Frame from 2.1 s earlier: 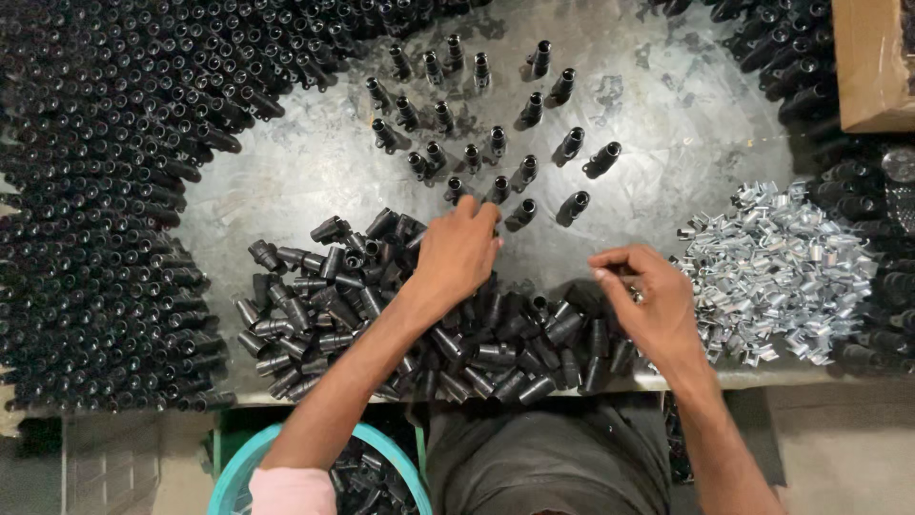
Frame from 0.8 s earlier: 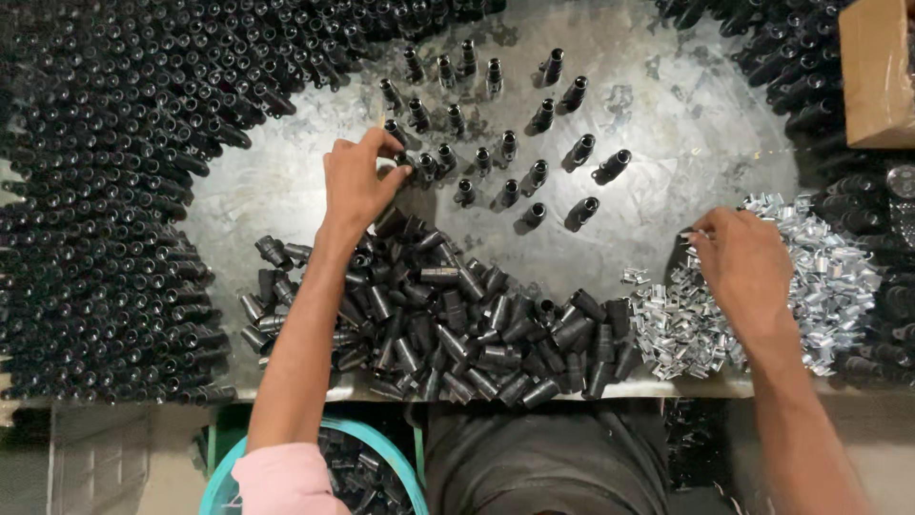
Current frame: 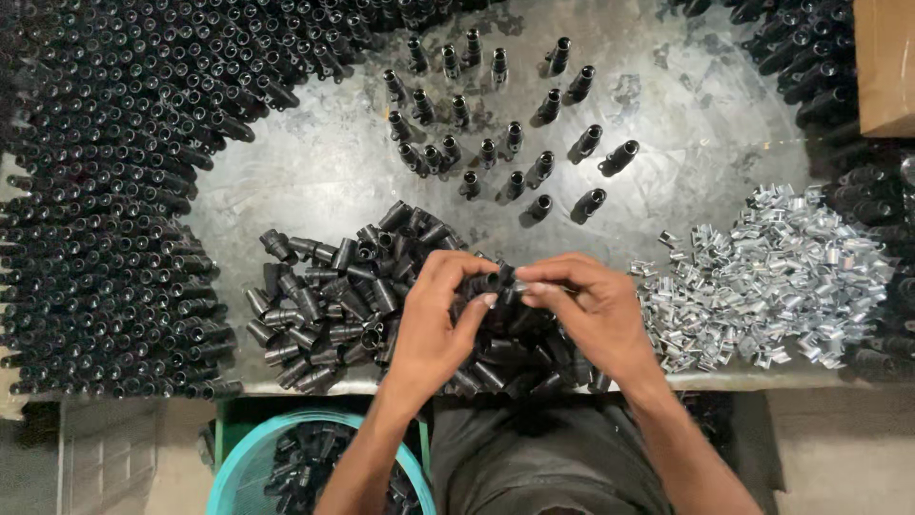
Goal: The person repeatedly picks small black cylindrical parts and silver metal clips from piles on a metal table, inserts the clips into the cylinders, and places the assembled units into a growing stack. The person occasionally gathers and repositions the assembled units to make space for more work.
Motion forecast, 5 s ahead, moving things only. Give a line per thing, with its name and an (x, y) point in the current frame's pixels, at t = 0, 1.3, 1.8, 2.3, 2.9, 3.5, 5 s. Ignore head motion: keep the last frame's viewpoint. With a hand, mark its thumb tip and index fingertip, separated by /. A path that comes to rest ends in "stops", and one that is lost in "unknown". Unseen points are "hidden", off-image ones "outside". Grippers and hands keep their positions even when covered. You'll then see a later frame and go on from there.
black cylindrical part: (486, 283) (362, 162) stops
black cylindrical part: hidden (417, 213) (492, 285) (367, 154) (358, 126) stops
black cylindrical part: hidden hidden hidden hidden hidden (521, 299) (515, 229)
silver metal clip: hidden (618, 254) (504, 285) hidden hidden hidden hidden
left hand: (486, 300)/(488, 271) (414, 232)/(401, 203) (487, 301)/(488, 262) (376, 168)/(353, 149) (430, 212)/(418, 179) (527, 312)/(525, 281) (536, 325)/(524, 285)
right hand: (536, 290)/(526, 275) (617, 255)/(622, 239) (517, 288)/(509, 270) (634, 271)/(635, 248) (633, 266)/(631, 252) (542, 309)/(532, 287) (552, 329)/(548, 299)

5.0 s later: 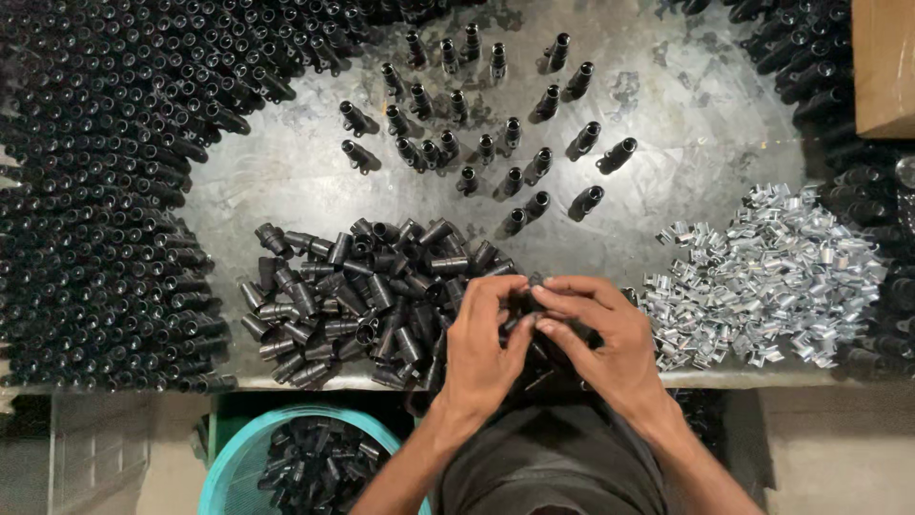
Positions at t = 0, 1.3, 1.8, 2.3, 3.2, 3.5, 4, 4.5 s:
black cylindrical part: (513, 222) (484, 157) hidden hidden hidden hidden hidden hidden
black cylindrical part: (558, 51) (558, 51) (558, 51) (558, 51) (558, 51) (509, 12) hidden hidden
black cylindrical part: (579, 80) (579, 80) (579, 80) (579, 80) (583, 84) (506, 48) hidden hidden
left hand: (532, 318)/(521, 278) (505, 165)/(403, 152) (466, 165)/(366, 156) (409, 118)/(313, 134) (413, 104)/(300, 112) (414, 96)/(302, 110) (400, 90)/(287, 106) (325, 123)/(220, 160)
right hand: (548, 322)/(545, 293) (523, 175)/(569, 87) (481, 168)/(519, 75) (425, 120)/(467, 39) (563, 127)/(617, 46) (497, 84)/outside (415, 97)/(413, 12) (350, 130)/(355, 44)

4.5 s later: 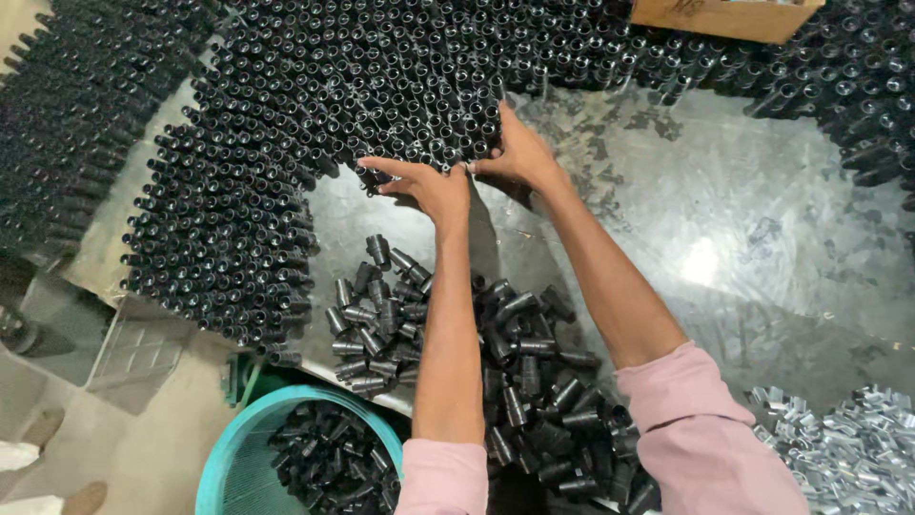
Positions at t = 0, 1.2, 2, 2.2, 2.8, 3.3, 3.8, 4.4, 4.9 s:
black cylindrical part: hidden hidden (391, 236) (386, 228) (614, 401) (648, 385) (611, 363) (615, 280) (615, 280)
black cylindrical part: hidden hidden hidden hidden hidden hidden hidden (590, 318) (605, 425)
silver metal clip: hidden hidden hidden (738, 408) (741, 405) (664, 383) hidden hidden hidden
silver metal clip: hidden hidden hidden hidden hidden hidden (736, 404) (663, 397) (615, 428)
left hand: (458, 162)/(361, 169) (405, 173)/(317, 186) (403, 242)/(387, 226) (398, 232)/(387, 211) (616, 417)/(630, 394) (648, 398)/(658, 368) (615, 380)/(610, 359) (583, 327)/(600, 309) (604, 434)/(604, 405)
right hand: (474, 171)/(508, 97) (430, 175)/(472, 121) (737, 414)/(753, 405) (740, 416)/(749, 403) (758, 409)/(762, 395) (675, 393)/(674, 376) (740, 420)/(749, 404) (669, 403)/(664, 380) (629, 454)/(623, 418)

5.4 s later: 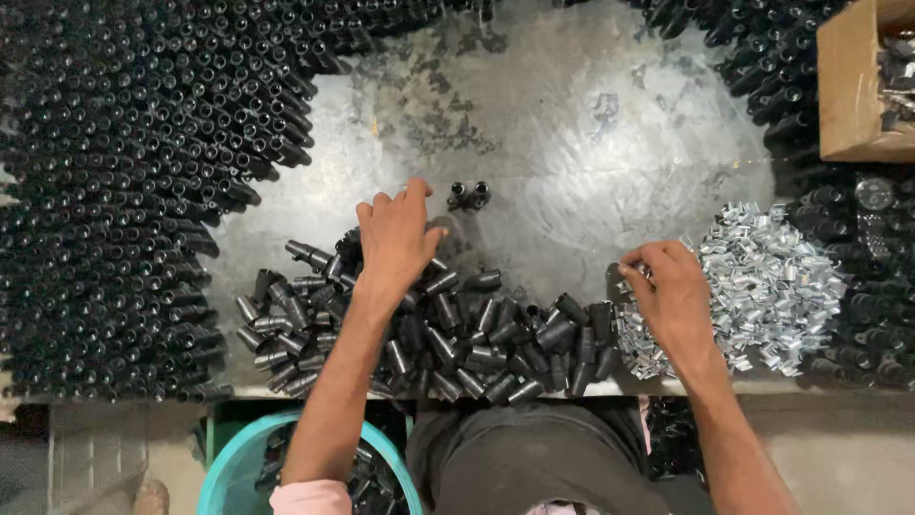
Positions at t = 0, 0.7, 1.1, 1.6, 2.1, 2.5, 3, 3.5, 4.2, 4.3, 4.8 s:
black cylindrical part: hidden (511, 318) (519, 321) (518, 165) (510, 167) stops
black cylindrical part: hidden hidden hidden hidden (484, 265) (520, 299) (524, 311) (470, 136) stops
black cylindrical part: hidden hidden hidden hidden hidden hidden hidden hidden (515, 294) (521, 299) (498, 108)
silver metal clip: hidden hidden hidden (619, 264) (522, 278) (531, 298) (532, 308) hidden hidden hidden hidden
left hand: (444, 230)/(428, 198) (515, 326)/(525, 294) (524, 333)/(523, 295) (526, 178)/(517, 151) (478, 272)/(478, 247) (523, 310)/(519, 281) (534, 320)/(527, 290) (447, 177)/(431, 147) (520, 303)/(526, 273) (523, 310)/(529, 278) (509, 121)/(504, 97)
right hand: (623, 271)/(629, 260) (538, 311)/(533, 296) (543, 323)/(537, 307) (621, 269)/(615, 253) (531, 279)/(524, 267) (543, 300)/(539, 288) (554, 319)/(550, 290) (626, 270)/(636, 256) (542, 298)/(540, 283) (543, 304)/(539, 287) (663, 248)/(676, 225)

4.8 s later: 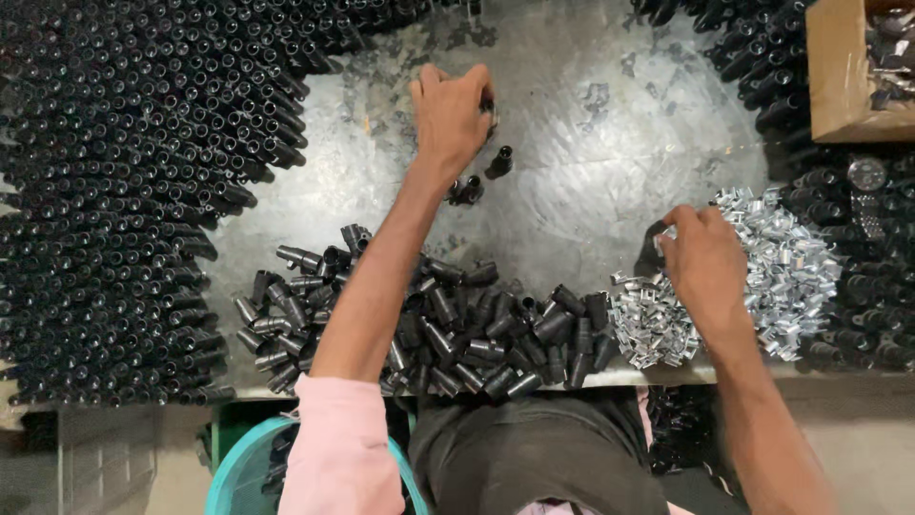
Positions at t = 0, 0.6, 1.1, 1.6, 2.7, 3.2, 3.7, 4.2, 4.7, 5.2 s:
black cylindrical part: (486, 103) (482, 122) stops
black cylindrical part: (355, 237) (358, 224) (441, 263) (508, 274) (537, 281) (409, 178) (406, 164) stops
black cylindrical part: hidden hidden hidden hidden hidden hidden hidden (509, 275) (499, 291) (424, 128)
silver metal clip: hidden (612, 266) (621, 254) (580, 252) hidden hidden hidden hidden hidden hidden
silver metal clip: hidden hidden hidden hidden (553, 243) (557, 240) (561, 239) (527, 276) hidden hidden
left hand: (499, 116)/(492, 92) (368, 231)/(343, 214) (452, 277)/(451, 250) (516, 282)/(517, 254) (539, 290)/(546, 258) (420, 189)/(410, 170) (490, 277)/(496, 244) (505, 284)/(509, 259) (518, 296)/(508, 271) (421, 147)/(392, 116)
right hand: (656, 237)/(668, 214) (626, 268)/(630, 253) (626, 254)/(622, 238) (589, 243)/(583, 231) (567, 284)/(558, 265) (571, 243)/(561, 227) (563, 250)/(569, 239) (536, 276)/(528, 262) (534, 297)/(525, 268) (607, 273)/(616, 264)

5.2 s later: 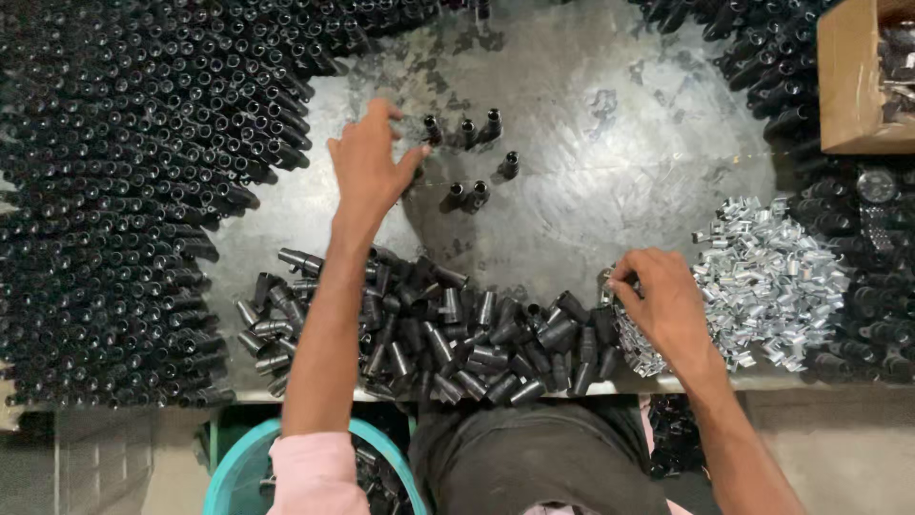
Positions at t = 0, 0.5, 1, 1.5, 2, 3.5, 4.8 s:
black cylindrical part: hidden (436, 262) (530, 293) (546, 223) (536, 220) stops
black cylindrical part: hidden (401, 245) (401, 245) (401, 245) hidden (540, 168) (539, 164)
silver metal clip: (608, 276) (598, 265) (541, 291) hidden hidden hidden hidden
left hand: (428, 150)/(400, 119) (443, 264)/(443, 249) (528, 305)/(534, 272) (554, 239)/(541, 218) (403, 232)/(407, 202) (525, 180)/(529, 160) (545, 302)/(541, 273)
right hand: (614, 281)/(623, 271) (595, 271)/(598, 255) (549, 294)/(546, 279) (629, 265)/(628, 243) (597, 287)/(597, 275) (612, 280)/(615, 270) (553, 291)/(542, 273)

